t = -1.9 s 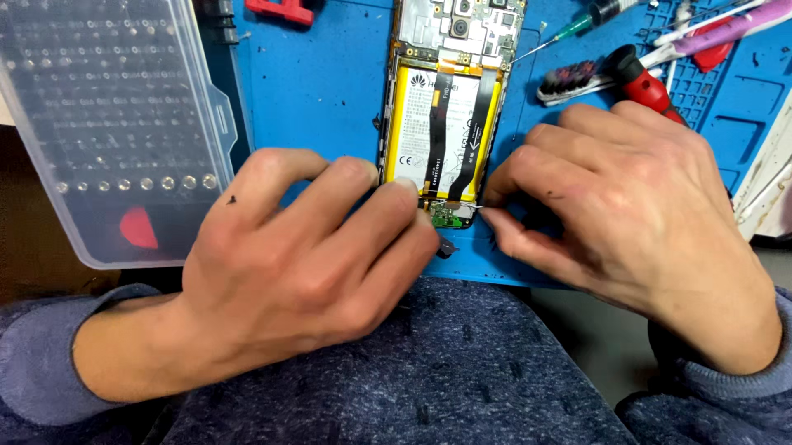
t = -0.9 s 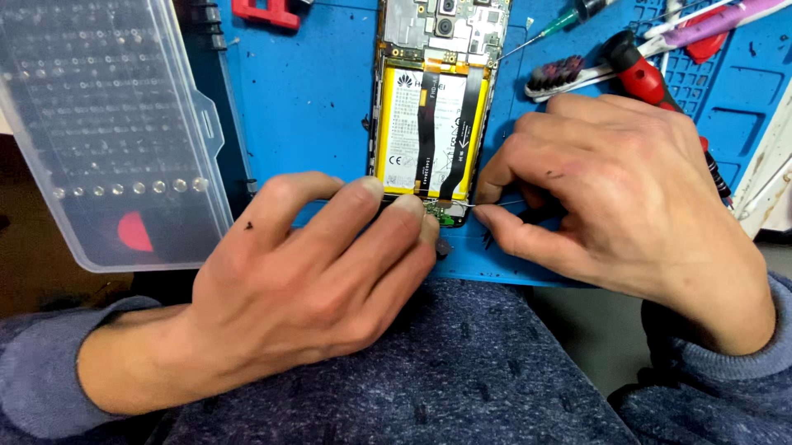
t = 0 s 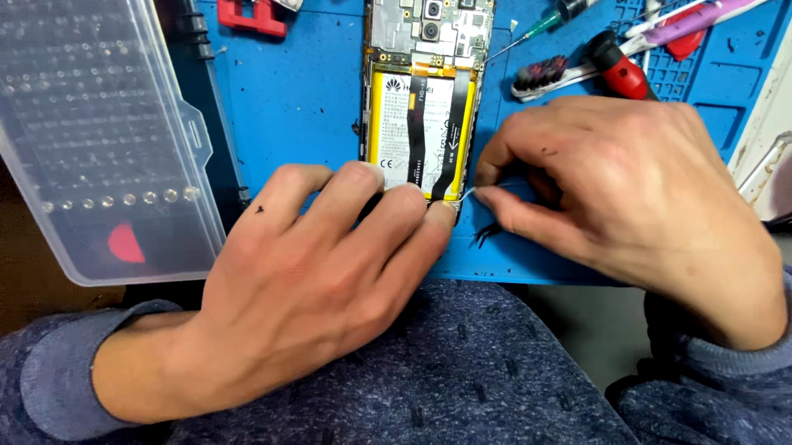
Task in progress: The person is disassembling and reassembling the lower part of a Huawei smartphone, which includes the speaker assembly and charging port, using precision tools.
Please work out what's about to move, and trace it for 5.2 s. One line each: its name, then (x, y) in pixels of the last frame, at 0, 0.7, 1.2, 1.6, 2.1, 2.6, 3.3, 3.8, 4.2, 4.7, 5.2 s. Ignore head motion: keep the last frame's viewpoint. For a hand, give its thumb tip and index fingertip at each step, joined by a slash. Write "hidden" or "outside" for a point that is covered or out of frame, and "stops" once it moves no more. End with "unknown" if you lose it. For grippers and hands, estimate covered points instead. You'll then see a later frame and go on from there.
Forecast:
thin white antenna cable: (483, 187) (490, 170) (498, 149) stops
small black and silver cover plate: (430, 250) (430, 250) (430, 250) (430, 250) (430, 250) (430, 250) (430, 250) (407, 249) (410, 250) (409, 256) (411, 261)
left hand: (429, 203)/(421, 212) (429, 205)/(424, 206) (417, 212)/(410, 217) (438, 215)/(403, 240) (314, 159)/(314, 215) (343, 174)/(322, 224) (343, 187)/(329, 226) (356, 184)/(334, 227) (354, 193)/(354, 226) (360, 202)/(360, 224) (402, 273)/(373, 208)
right hand: (492, 189)/(501, 178) (495, 203)/(493, 183) (542, 158)/(566, 124) (531, 162)/(556, 108) (432, 257)/(433, 217) (427, 246)/(428, 218) (434, 244)/(440, 209) (414, 259)/(448, 237) (405, 253)/(444, 240) (401, 253)/(431, 253) (444, 259)/(477, 230)

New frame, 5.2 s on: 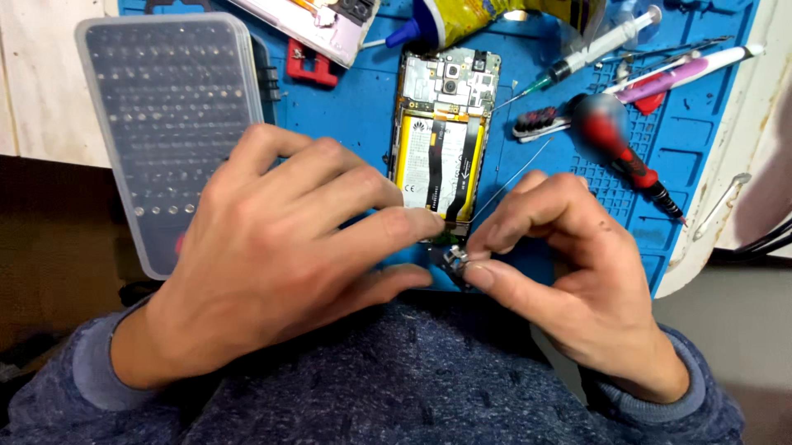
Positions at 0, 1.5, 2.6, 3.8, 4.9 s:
small black and silver cover plate: (452, 262) (436, 239) (454, 236) (430, 234) (488, 180)
left hand: (445, 271)/(420, 220) (425, 230)/(380, 222) (380, 175)/(367, 215) (415, 224)/(381, 212) (395, 196)/(368, 184)
right hand: (473, 265)/(501, 241) (449, 259)/(470, 225) (463, 254)/(485, 226) (451, 240)/(463, 232) (503, 188)/(525, 185)

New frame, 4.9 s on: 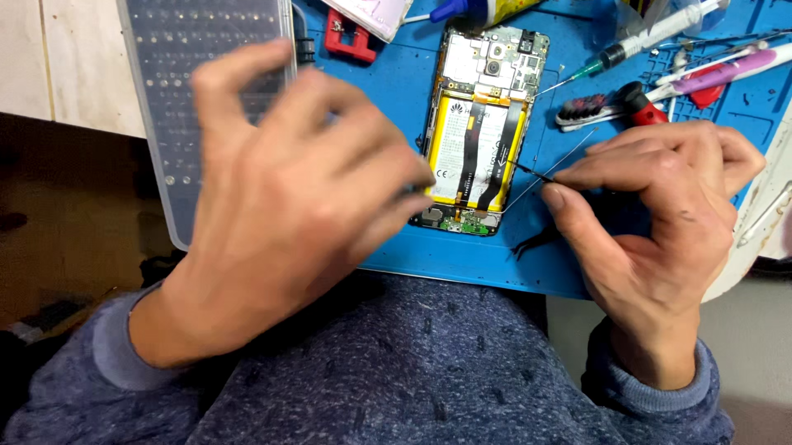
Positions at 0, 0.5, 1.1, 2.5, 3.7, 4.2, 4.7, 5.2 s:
small black and silver cover plate: (530, 172) (529, 172) (523, 182) (499, 211) (475, 220) stops
left hand: (433, 183)/(408, 169) (434, 166)/(398, 223) (428, 163)/(396, 213) (461, 194)/(433, 201) (433, 263)/(432, 261) (430, 273)/(435, 265) (444, 260)/(438, 259) (441, 259)/(440, 256)
right hand: (546, 181)/(570, 179) (541, 175)/(565, 182) (541, 185)/(564, 192) (517, 213)/(526, 220) (477, 241)/(503, 205) (474, 240)/(500, 205) (467, 233)/(482, 203) (467, 239)/(478, 204)

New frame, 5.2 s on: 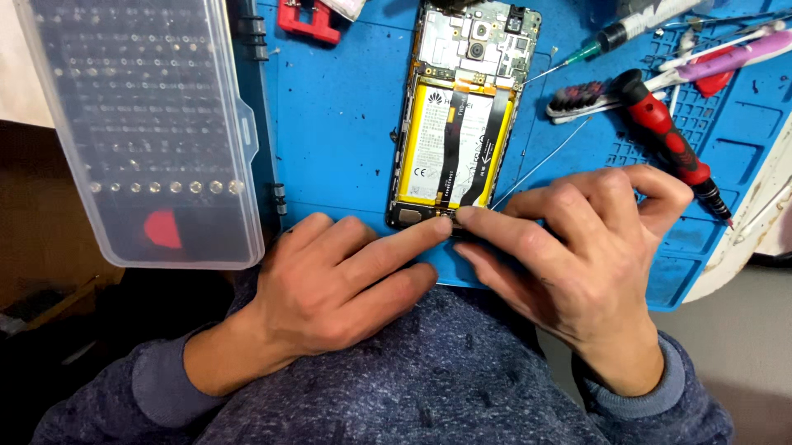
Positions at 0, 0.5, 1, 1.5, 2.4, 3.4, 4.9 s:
left hand: (424, 270)/(424, 264) (417, 275)/(421, 266) (415, 275)/(418, 267) (417, 268)/(421, 261) (422, 267)/(426, 252) (428, 261)/(446, 226) (421, 275)/(436, 232)
right hand: (453, 245)/(465, 207) (469, 248)/(508, 213) (470, 247)/(509, 223) (473, 248)/(502, 218) (452, 242)/(454, 216) (463, 245)/(464, 216) (469, 246)/(498, 218)

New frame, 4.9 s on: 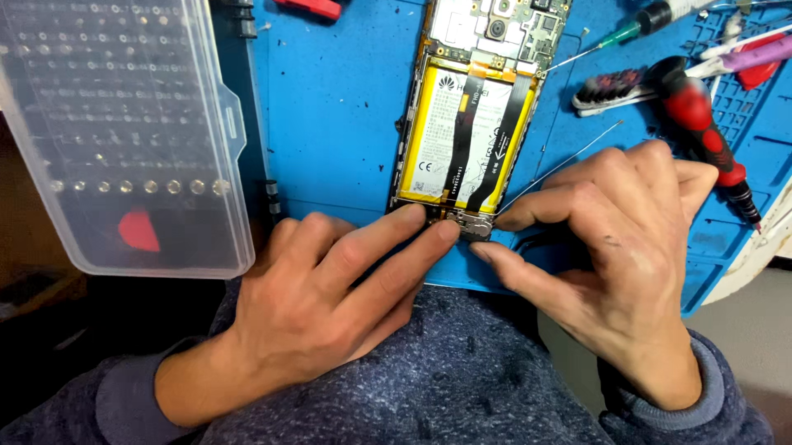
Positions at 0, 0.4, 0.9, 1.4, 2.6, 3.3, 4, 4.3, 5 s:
red and black screwdriver: (708, 138) (708, 138) (708, 138) (708, 138) (708, 138) (730, 162) (688, 152) (768, 143) (633, 121)
left hand: (424, 277)/(442, 234) (429, 268)/(450, 222) (410, 263)/(445, 232) (411, 265)/(444, 229) (410, 275)/(439, 230) (441, 249)/(418, 265) (431, 241)/(446, 242) (387, 152)/(385, 161) (266, 68)/(297, 118)
right hand: (476, 249)/(509, 219) (483, 243)/(516, 226) (479, 243)/(511, 227) (480, 248)/(510, 230) (479, 245)/(475, 220) (706, 163)/(729, 135) (671, 163)/(730, 146) (742, 167)/outside (602, 136)/(752, 59)

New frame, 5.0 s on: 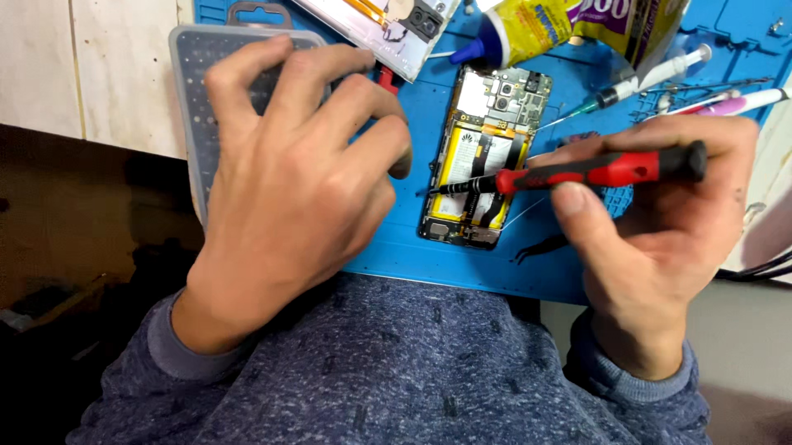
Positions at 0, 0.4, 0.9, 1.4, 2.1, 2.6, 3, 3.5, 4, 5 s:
red and black screwdriver: (582, 172) (565, 171) (622, 173) (647, 182) (650, 189) (654, 192) (649, 196) (646, 198) (640, 208) (646, 308)
tiny screw: (421, 194) (421, 194) (436, 190) (437, 202) (439, 199) (438, 198) (439, 200) (438, 197) (431, 197) (470, 253)
left hand: (358, 136)/(376, 166) (365, 131)/(379, 162) (404, 170)/(406, 153) (446, 199)/(442, 179) (440, 187)/(430, 192) (438, 186)/(430, 189) (437, 187)/(428, 193) (437, 187)/(427, 192) (435, 188)/(422, 196) (429, 191)/(408, 231)
right hand: (561, 182)/(639, 143) (543, 177)/(616, 145) (616, 179)/(679, 140) (669, 191)/(721, 146) (677, 196)/(729, 147) (666, 209)/(729, 156) (664, 204)/(734, 152) (654, 203)/(729, 145) (643, 222)/(726, 167) (630, 320)/(627, 265)

